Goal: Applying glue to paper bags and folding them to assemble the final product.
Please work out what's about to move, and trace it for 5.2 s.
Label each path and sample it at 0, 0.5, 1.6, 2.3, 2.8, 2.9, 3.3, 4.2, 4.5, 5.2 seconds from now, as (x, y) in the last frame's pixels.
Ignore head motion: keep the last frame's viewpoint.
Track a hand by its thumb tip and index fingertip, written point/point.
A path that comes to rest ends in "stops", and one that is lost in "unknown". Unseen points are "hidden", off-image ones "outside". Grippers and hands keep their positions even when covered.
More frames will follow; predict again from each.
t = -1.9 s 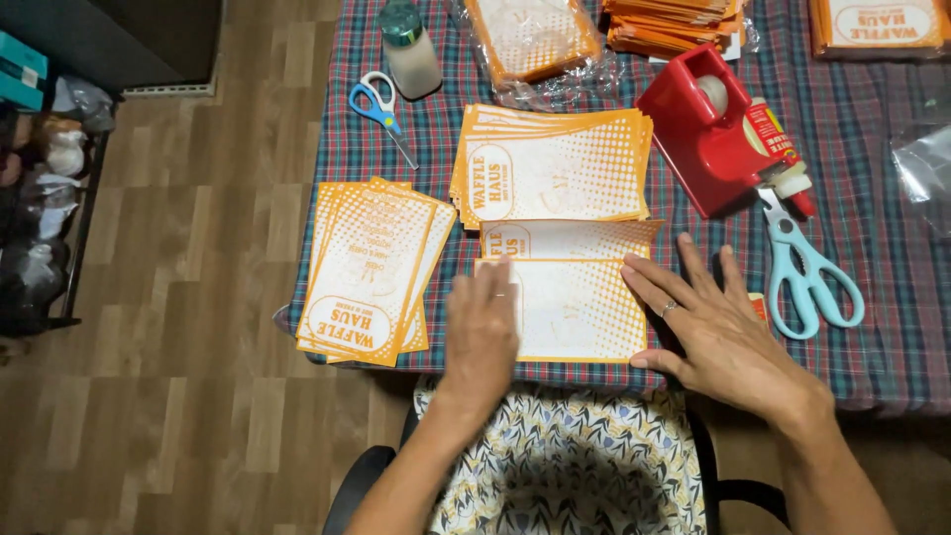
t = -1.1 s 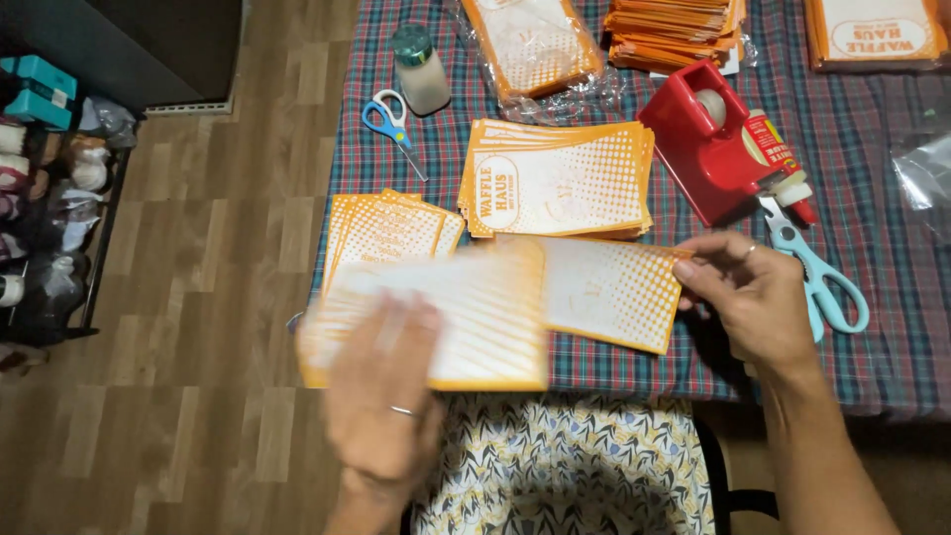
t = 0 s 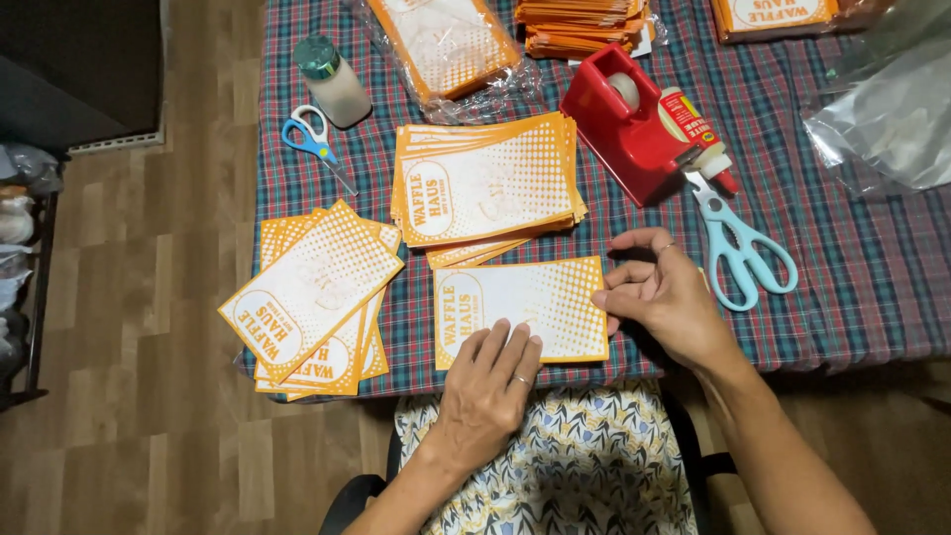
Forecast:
small yellow glue bottle with blue tip: (689, 300) (689, 300) (683, 299) (647, 266) (650, 279) (655, 295) (661, 319) (595, 328) (679, 299) (675, 294)
orange and white Waffle Haus paper bag: (520, 312) (521, 300) (522, 300) (519, 278) (519, 278) (519, 277) (520, 279) (514, 271) (512, 303) (518, 307)
left hand: (526, 353)/(536, 341) (559, 345)/(541, 344) (551, 322)/(539, 353) (573, 308)/(563, 256) (576, 313)/(562, 256) (579, 314)/(562, 253) (551, 294)/(564, 265) (531, 287)/(543, 299) (510, 413)/(504, 403) (466, 372)/(485, 356)
right hand: (595, 298)/(614, 251) (628, 304)/(627, 299) (663, 320)/(703, 258) (630, 279)/(646, 254) (634, 291)/(647, 267) (646, 310)/(654, 282) (653, 334)/(663, 306) (599, 335)/(610, 293) (668, 299)/(682, 251) (606, 363)/(588, 343)

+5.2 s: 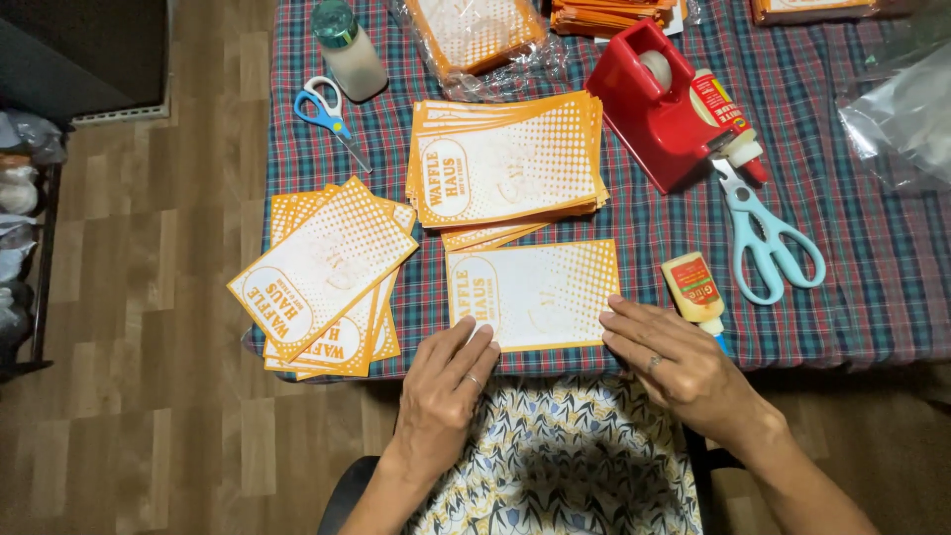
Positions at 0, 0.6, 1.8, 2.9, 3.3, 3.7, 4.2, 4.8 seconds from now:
small yellow glue bottle with blue tip: (695, 293) (695, 293) (695, 293) (695, 293) (695, 293) (683, 276) (700, 267) (672, 241)
orange and white Waffle Haus paper bag: (533, 296) (534, 294) (547, 317) (325, 283) stops
orange and white Waffle Haus paper bag: (507, 168) (507, 168) (506, 166) (551, 276) (543, 278) (532, 282) (533, 283) (536, 261)
left hand: (476, 360)/(496, 344) (497, 360)/(497, 345) (580, 379)/(575, 292) (531, 323)/(540, 317) (546, 300)/(536, 295) (540, 337)/(556, 363) (539, 324)/(558, 347) (587, 303)/(579, 239)
right hand: (620, 356)/(603, 335) (608, 341)/(599, 312) (551, 213)/(539, 173) (601, 352)/(607, 294) (650, 333)/(620, 311) (672, 302)/(699, 258) (687, 284)/(716, 250) (653, 251)/(682, 230)

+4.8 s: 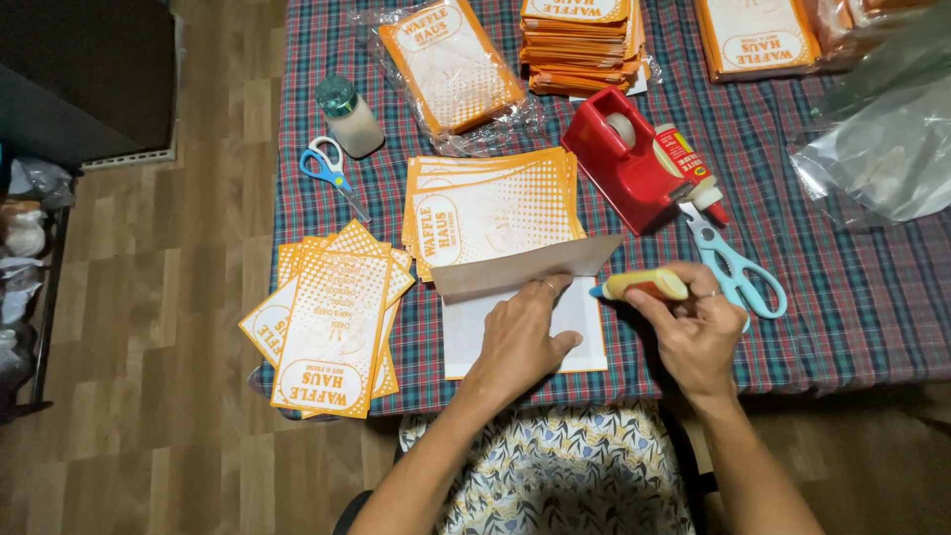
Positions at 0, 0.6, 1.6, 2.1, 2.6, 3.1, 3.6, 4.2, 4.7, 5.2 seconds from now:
small yellow glue bottle with blue tip: (643, 285) (649, 330) (484, 372) (669, 330) (662, 325) stops
orange and white Waffle Haus paper bag: (525, 303) (523, 301) (528, 299) (531, 325) (523, 328) (524, 325) (523, 325) (529, 328) (519, 369) (331, 324)
left hand: (573, 340)/(563, 280) (580, 347)/(562, 280) (556, 290)/(572, 290) (549, 406)/(546, 401) (470, 383)/(485, 363) (468, 381)/(484, 356) (521, 370)/(492, 345) (479, 324)/(496, 283) (595, 430)/(543, 339) (334, 316)/(277, 280)
right hand: (631, 291)/(655, 272) (637, 340)/(653, 318) (488, 385)/(501, 354) (672, 330)/(691, 291) (605, 387)/(586, 364) (606, 380)/(586, 359) (596, 374)/(586, 296) (601, 375)/(590, 283) (592, 397)/(569, 313) (525, 255)/(526, 242)

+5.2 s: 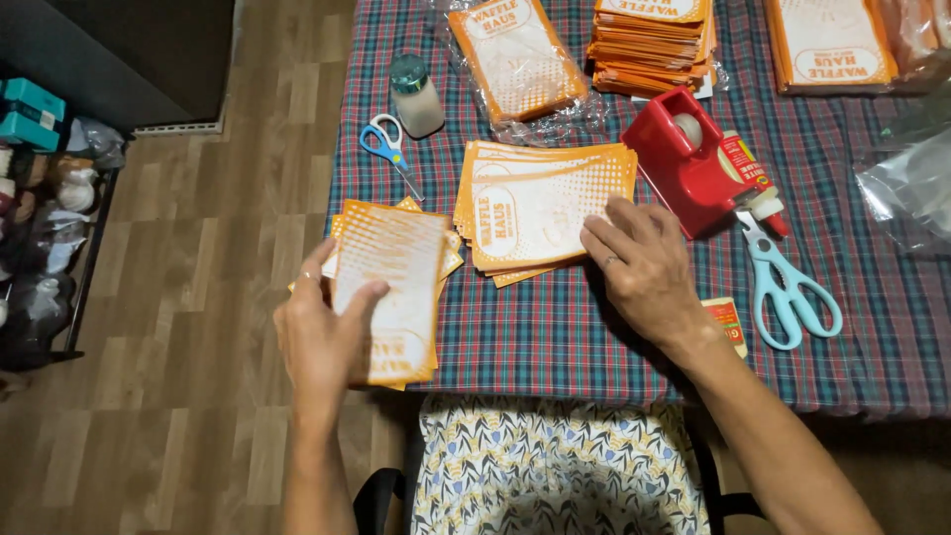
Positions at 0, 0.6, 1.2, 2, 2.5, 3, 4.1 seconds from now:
small yellow glue bottle with blue tip: (724, 324) (724, 324) (724, 324) (724, 324) (719, 324) (717, 312) (710, 357)
orange and white Waffle Haus paper bag: (551, 210) (564, 207) (572, 327) (565, 338) (560, 334) (562, 313) (559, 311)
left hand: (387, 288)/(336, 247) (585, 318)/(570, 305) (577, 365)/(571, 353) (611, 379)/(603, 362) (614, 352)/(594, 329) (608, 346)/(598, 299) (617, 357)/(606, 292)
right hand: (580, 248)/(582, 235) (606, 248)/(600, 230) (599, 368)/(599, 350) (646, 379)/(624, 359) (694, 341)/(731, 298) (696, 325)/(711, 301) (699, 374)/(707, 350)

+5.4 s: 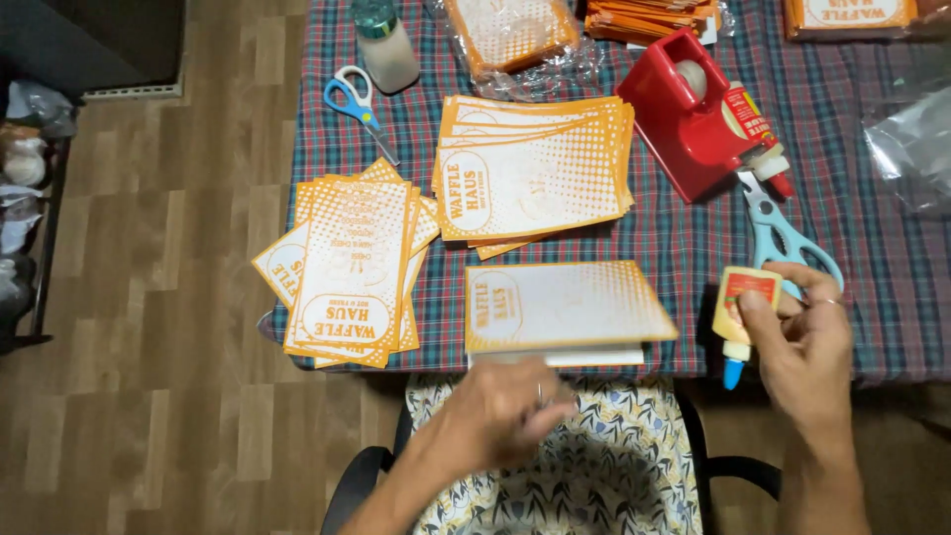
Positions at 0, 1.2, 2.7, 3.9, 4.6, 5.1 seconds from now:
orange and white Waffle Haus paper bag: (562, 308) (552, 319) (402, 290) (369, 267) stops
orange and white Waffle Haus paper bag: (530, 181) (530, 181) (521, 203) (562, 299) stops
left hand: (579, 409)/(564, 407) (523, 379)/(501, 355) (354, 299)/(362, 270) (552, 344)/(549, 337) (526, 306)/(539, 299) (599, 328)/(600, 315)
right hand: (750, 295)/(765, 273) (618, 367)/(614, 301) (586, 220)/(563, 217) (613, 375)/(642, 298) (632, 343)/(629, 331) (659, 334)/(626, 295)

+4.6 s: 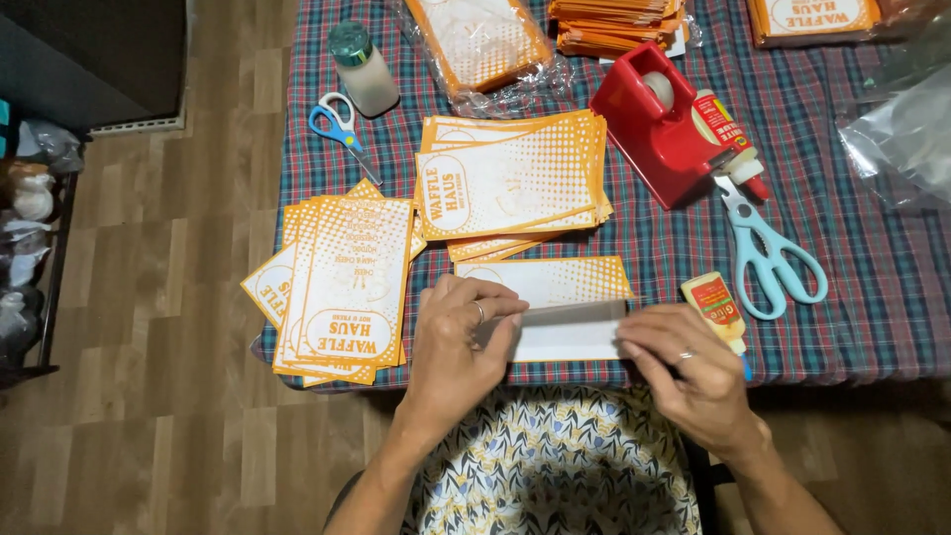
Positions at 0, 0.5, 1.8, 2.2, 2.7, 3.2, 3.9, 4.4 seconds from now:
small yellow glue bottle with blue tip: (715, 312) (715, 312) (715, 312) (715, 312) (715, 312) (715, 312) (716, 316) (684, 271)
orange and white Waffle Haus paper bag: (542, 305) (547, 302) (551, 304) (547, 309) (545, 309) (547, 303) (550, 298) (547, 277)
left hand: (515, 315)/(527, 308) (590, 335)/(591, 322) (474, 337)/(503, 324) (480, 340)/(490, 339) (489, 356)/(503, 340) (483, 364)/(468, 329) (600, 316)/(569, 344) (592, 314)/(582, 257)
right hand: (623, 349)/(618, 337) (652, 339)/(616, 302) (518, 388)/(505, 361) (532, 389)/(501, 367) (546, 387)/(498, 366) (602, 391)/(624, 340) (709, 336)/(732, 292) (672, 274)/(693, 248)

